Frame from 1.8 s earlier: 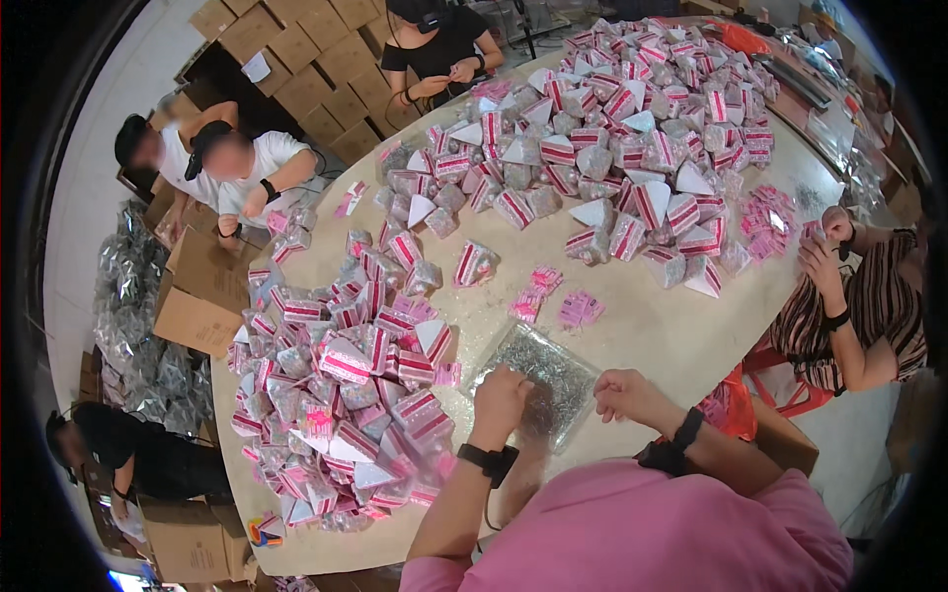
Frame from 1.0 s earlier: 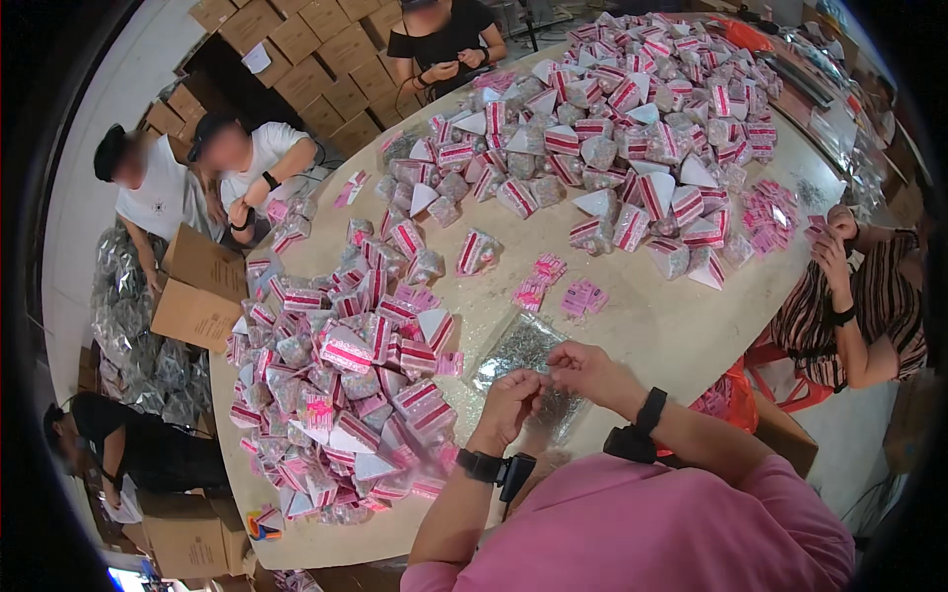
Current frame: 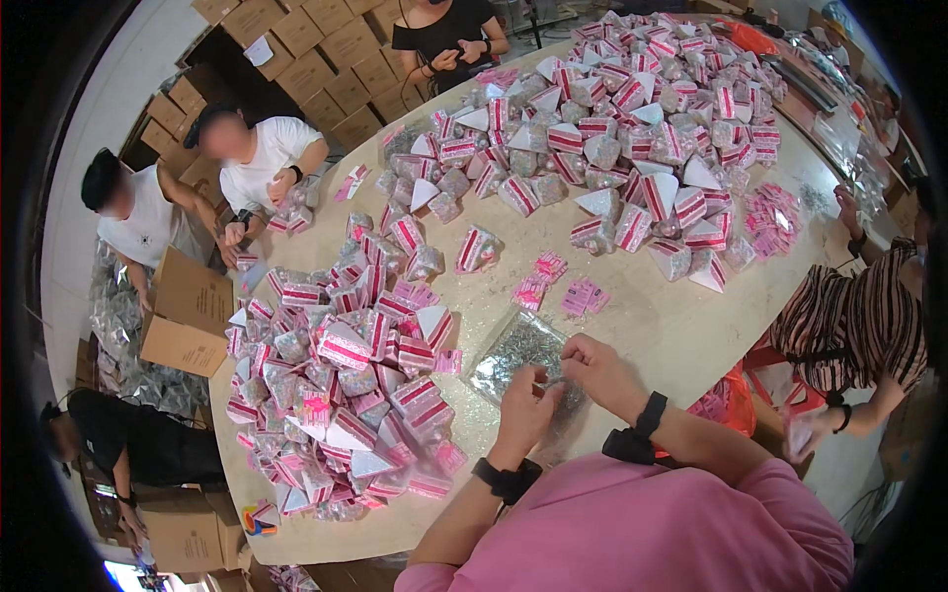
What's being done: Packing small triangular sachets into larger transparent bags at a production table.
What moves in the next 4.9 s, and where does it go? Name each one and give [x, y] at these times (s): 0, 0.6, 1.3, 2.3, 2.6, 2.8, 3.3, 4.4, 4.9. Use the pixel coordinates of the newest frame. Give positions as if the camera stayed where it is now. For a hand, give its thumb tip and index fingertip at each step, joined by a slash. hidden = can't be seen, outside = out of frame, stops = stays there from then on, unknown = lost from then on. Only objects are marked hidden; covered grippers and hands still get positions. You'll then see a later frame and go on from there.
pink paper tag: [584, 299] [584, 299] [590, 292] [617, 334] [617, 349] [610, 354] [618, 365] [624, 391] [680, 392]
left hand: [549, 381]/[545, 377] [570, 383]/[573, 393] [590, 310]/[576, 288] [600, 347]/[589, 312] [607, 371]/[590, 335] [601, 376]/[582, 336] [607, 391]/[594, 356] [620, 394]/[620, 364] [622, 371]/[617, 380]
right hand: [568, 366]/[568, 361] [576, 377]/[570, 375] [694, 378]/[693, 380] [656, 346]/[656, 346] [650, 341]/[649, 341] [651, 341]/[649, 342] [638, 343]/[635, 341] [629, 373]/[626, 387] [639, 382]/[638, 377]

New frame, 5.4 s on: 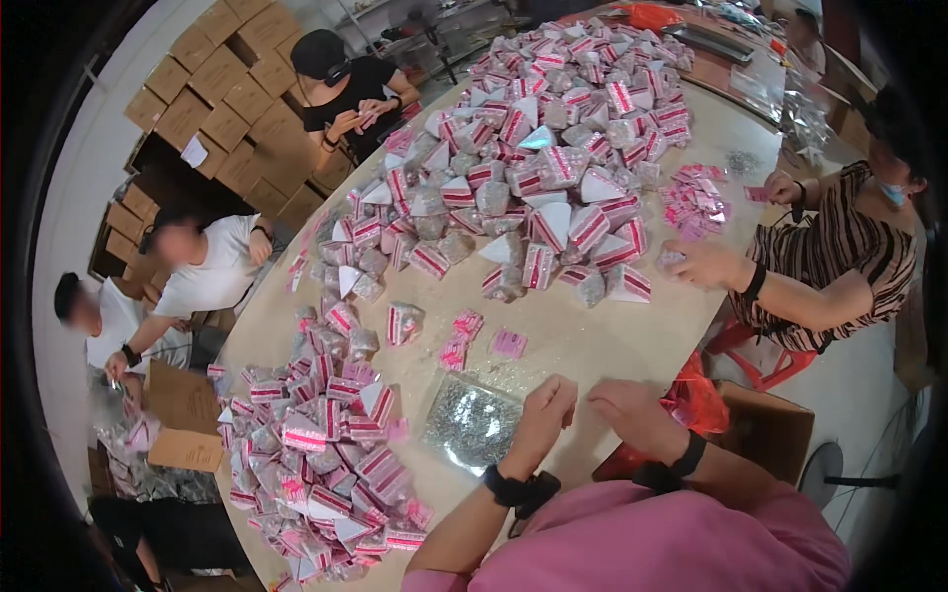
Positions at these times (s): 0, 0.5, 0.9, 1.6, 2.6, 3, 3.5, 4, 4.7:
wrapped pink-striped triangular sachet: [587, 286] [574, 265] [567, 313] [471, 425] [464, 441] [464, 439] [455, 434] [440, 433] [441, 435]
pink paper tag: [637, 419] [682, 405] [670, 410] hidden hidden hidden hidden hidden hidden
left hand: [571, 386]/[571, 402] [598, 267]/[555, 273] [558, 305]/[557, 308] [494, 446]/[458, 404] [486, 456]/[457, 415] [482, 455]/[456, 418] [441, 437]/[449, 410] [465, 452]/[436, 420] [474, 453]/[426, 426]
right hand: [593, 407]/[592, 401] [680, 424]/[679, 419] [669, 405]/[665, 404] [523, 449]/[511, 437] [494, 445]/[485, 439] [492, 449]/[485, 445] [479, 437]/[475, 435] [477, 435]/[469, 425] [491, 448]/[491, 445]

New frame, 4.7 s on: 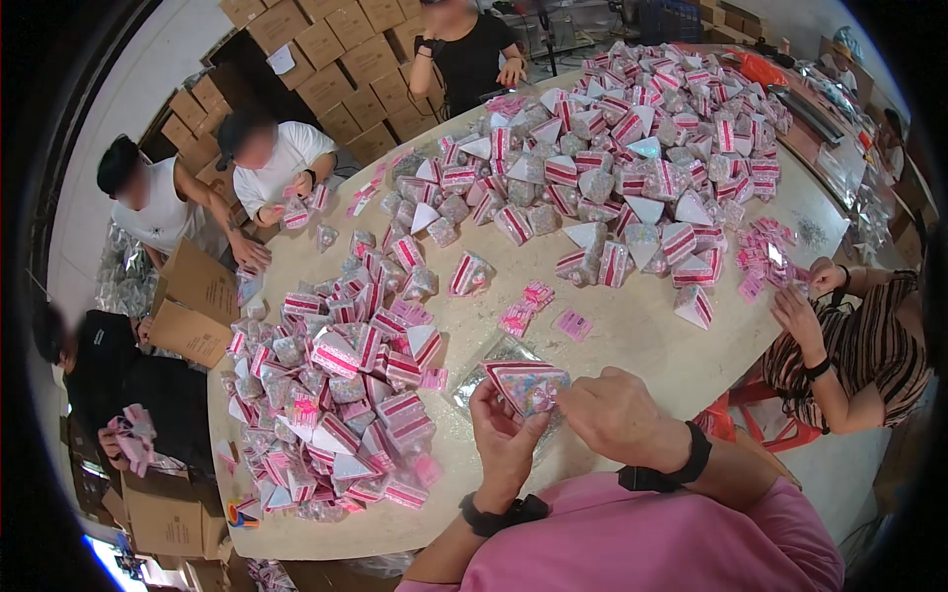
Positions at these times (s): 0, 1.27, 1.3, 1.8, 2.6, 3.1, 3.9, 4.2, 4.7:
left hand: [549, 413]/[500, 376] [552, 416]/[498, 379] [552, 415]/[498, 378] [545, 414]/[497, 380] [523, 414]/[516, 397] [506, 390]/[501, 396] [549, 403]/[548, 402] [586, 394]/[583, 390] [576, 334]/[580, 320]
right hand: [571, 412]/[575, 408] [571, 400]/[570, 399] [572, 400]/[569, 398] [552, 403]/[558, 395] [587, 419]/[584, 417] [599, 419]/[596, 420] [555, 390]/[551, 392] [593, 391]/[591, 391] [677, 405]/[677, 409]

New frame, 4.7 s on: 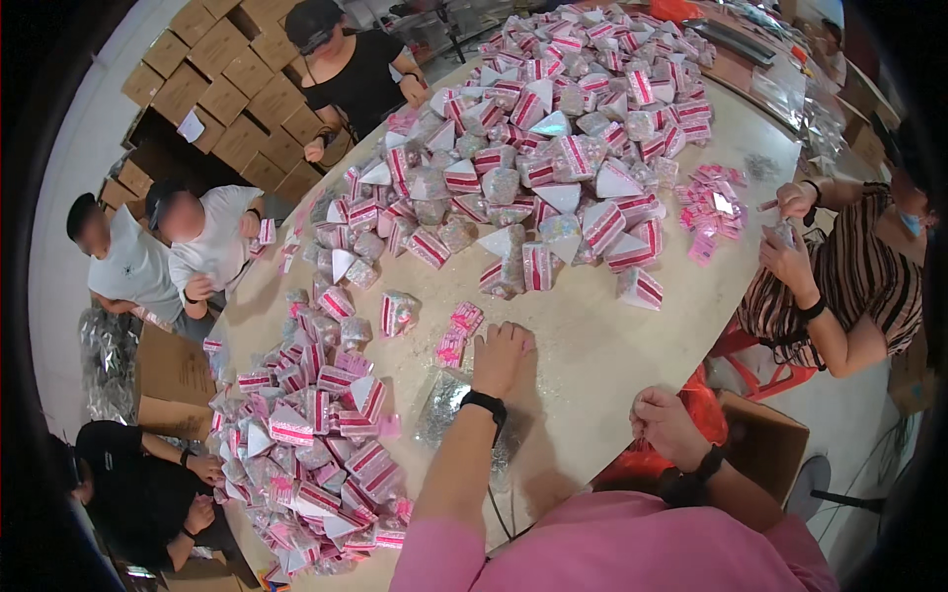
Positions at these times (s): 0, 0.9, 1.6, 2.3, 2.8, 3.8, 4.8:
wrapped pink-striped triangular sachet: [640, 290] [640, 290] [640, 290] [640, 290] [640, 290] [643, 287] [546, 394]
pink paper tag: [517, 336] [489, 402] [490, 412] [537, 459] [556, 472] [673, 428] [612, 449]
left hand: [516, 348]/[517, 332] [498, 423]/[484, 379] [486, 430]/[469, 403] [496, 459]/[493, 412] [501, 449]/[500, 448] [644, 323]/[649, 296] [511, 379]/[556, 370]
right hand: [637, 403]/[638, 408] [547, 401]/[547, 402] [516, 400]/[514, 398] [499, 440]/[503, 443] [514, 452]/[513, 448] [676, 417]/[675, 416] [587, 391]/[580, 395]

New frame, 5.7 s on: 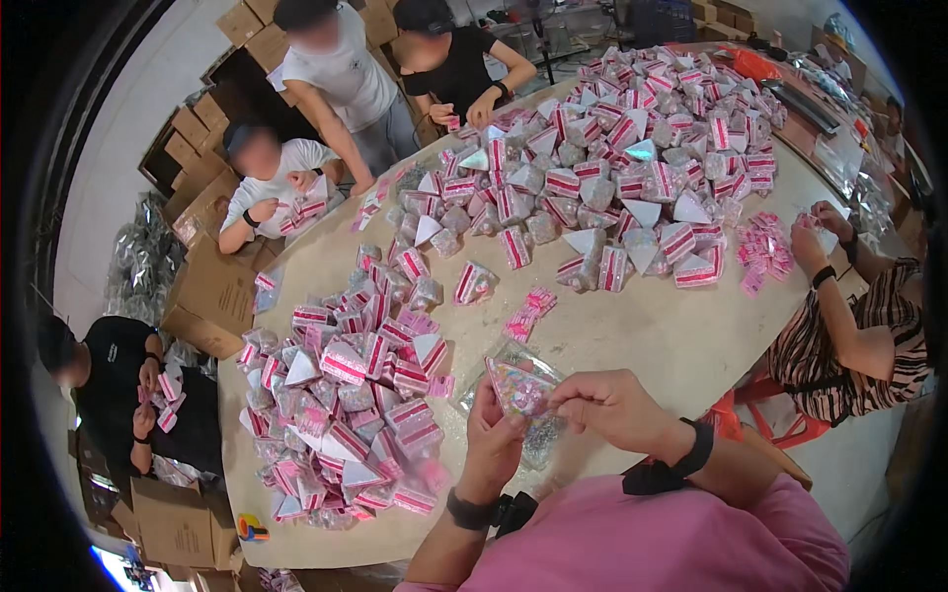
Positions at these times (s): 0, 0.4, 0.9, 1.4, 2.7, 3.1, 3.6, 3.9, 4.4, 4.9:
left hand: [522, 414]/[510, 365] [529, 419]/[511, 363] [540, 421]/[511, 364] [543, 421]/[502, 362] [530, 423]/[504, 375] [542, 421]/[501, 374] [550, 419]/[488, 369] [548, 417]/[493, 364] [544, 411]/[493, 366] [531, 418]/[502, 374]

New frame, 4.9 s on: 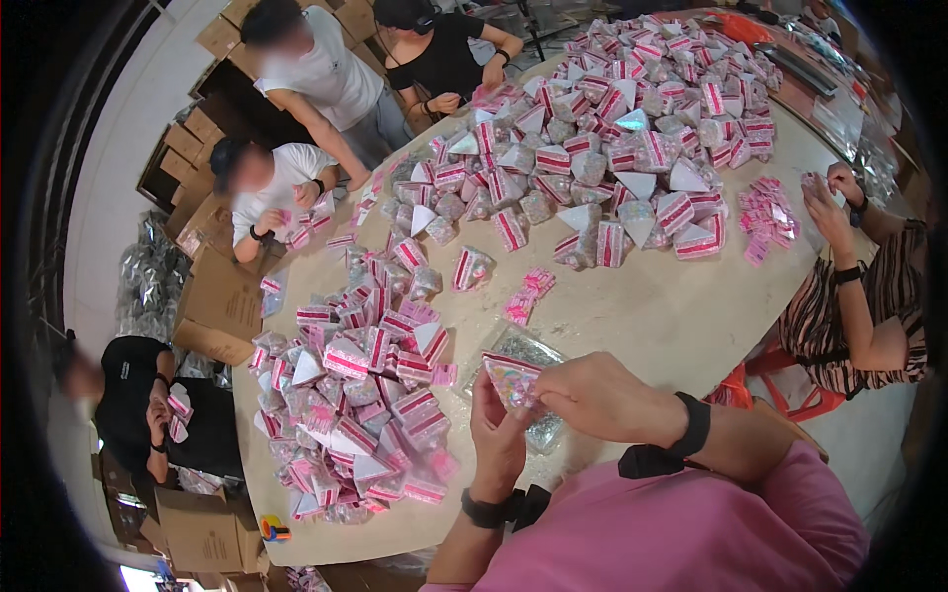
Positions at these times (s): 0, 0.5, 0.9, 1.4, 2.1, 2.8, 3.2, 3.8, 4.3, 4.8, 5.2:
wrapped pink-striped triangular sachet: [512, 382] [510, 387] [506, 391] [495, 389] [484, 385] [465, 388] [464, 396] [478, 398] stops
left hand: [527, 404]/[497, 360] [530, 407]/[484, 371] [530, 411]/[478, 374] [504, 404]/[475, 369] [513, 405]/[459, 365] [481, 417]/[440, 370] [487, 421]/[442, 373] [483, 422]/[453, 368] [497, 429]/[471, 372] [503, 418]/[474, 376] [508, 418]/[467, 375]
right hand: [549, 396]/[551, 399] [555, 403]/[551, 401] [553, 403]/[558, 403] [545, 405]/[546, 405] [536, 396]/[536, 396] [520, 394]/[515, 396] [516, 397]/[513, 398] [525, 394]/[523, 393] [526, 394]/[526, 398] [522, 398]/[526, 401] [518, 399]/[522, 402]

